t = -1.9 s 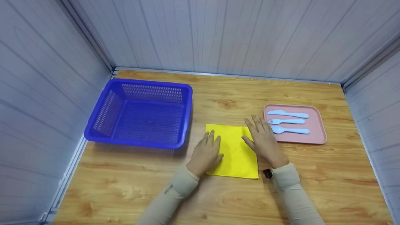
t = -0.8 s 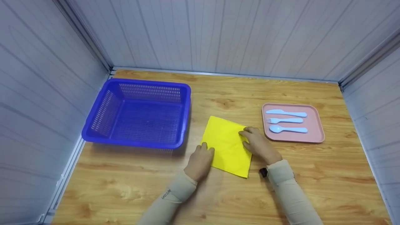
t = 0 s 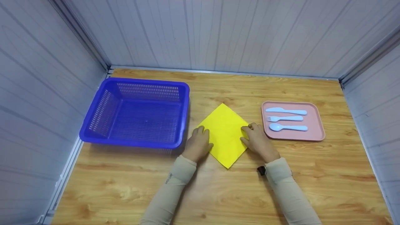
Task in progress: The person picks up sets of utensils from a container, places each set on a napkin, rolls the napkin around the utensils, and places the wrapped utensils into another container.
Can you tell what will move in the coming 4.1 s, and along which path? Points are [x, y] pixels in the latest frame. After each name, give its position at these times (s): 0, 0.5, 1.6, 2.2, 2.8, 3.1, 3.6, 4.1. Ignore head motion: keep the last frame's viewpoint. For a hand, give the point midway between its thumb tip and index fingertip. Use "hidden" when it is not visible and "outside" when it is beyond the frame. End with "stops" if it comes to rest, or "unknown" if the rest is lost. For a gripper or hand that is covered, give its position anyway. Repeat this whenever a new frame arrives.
light blue plastic spoon: [288, 128] [288, 128] [288, 128] [287, 127] [286, 127] [288, 127] [274, 119] [248, 114]
left hand: [207, 138] [207, 136] [243, 137] [266, 139] [265, 139] [264, 139] [235, 138] [211, 139]
right hand: [239, 132] [240, 133] [260, 127] [285, 124] [284, 125] [285, 125] [272, 118] [245, 113]

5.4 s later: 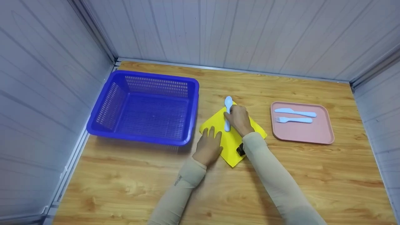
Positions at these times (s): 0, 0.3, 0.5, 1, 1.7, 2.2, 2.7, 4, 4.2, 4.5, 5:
light blue plastic fork: [294, 120] [294, 120] [294, 120] [294, 120] [294, 120] [291, 119] [291, 120] [259, 112] [247, 112] [238, 114] [236, 114]
left hand: [218, 139] [218, 139] [218, 139] [221, 135] [261, 139] [278, 140] [277, 143] [229, 140] [224, 142] stops
right hand: [225, 113] [225, 112] [225, 111] [229, 109] [266, 109] [290, 117] [290, 119] [256, 108] [245, 110] [235, 111] [233, 111]

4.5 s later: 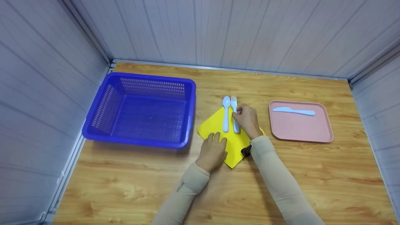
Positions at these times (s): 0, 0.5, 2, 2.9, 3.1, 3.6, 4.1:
left hand: [222, 145] [222, 145] [222, 145] [265, 137] [273, 140] stops
right hand: [233, 111] [231, 111] [230, 111] [281, 103] [290, 105] [293, 111] [294, 110]

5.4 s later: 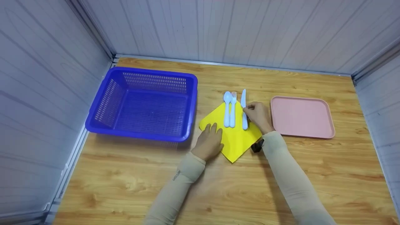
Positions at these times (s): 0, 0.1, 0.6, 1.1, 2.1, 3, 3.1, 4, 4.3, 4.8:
light blue plastic knife: [244, 109] [242, 110] [240, 110] [239, 109] [248, 101] stops
left hand: [219, 136] [219, 136] [219, 136] [219, 136] [219, 135] [217, 144] [218, 145] [216, 137] [215, 132] [212, 128]
right hand: [243, 108] [242, 108] [239, 109] [238, 109] [240, 110] [240, 143] [240, 144] [239, 140] [241, 141] [245, 130]

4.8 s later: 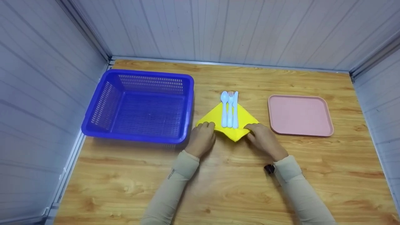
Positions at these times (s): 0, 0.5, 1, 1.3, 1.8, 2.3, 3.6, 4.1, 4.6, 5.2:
left hand: [210, 129] [207, 123] [205, 119] [205, 119] [227, 123] [234, 129] unknown
right hand: [243, 130] [244, 126] [243, 123] [243, 121] [243, 121] [244, 121] [246, 118] [248, 120] [240, 116] [238, 114]

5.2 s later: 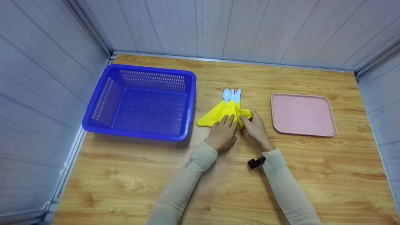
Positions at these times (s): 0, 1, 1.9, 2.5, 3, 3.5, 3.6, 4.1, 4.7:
left hand: [234, 127] [222, 130] [228, 134] [223, 134] [219, 131] [208, 120] [206, 118] [208, 119] [219, 119]
right hand: [240, 113] [239, 114] [231, 118] [226, 119] [223, 119] [223, 119] [223, 119] [223, 119] [224, 115]

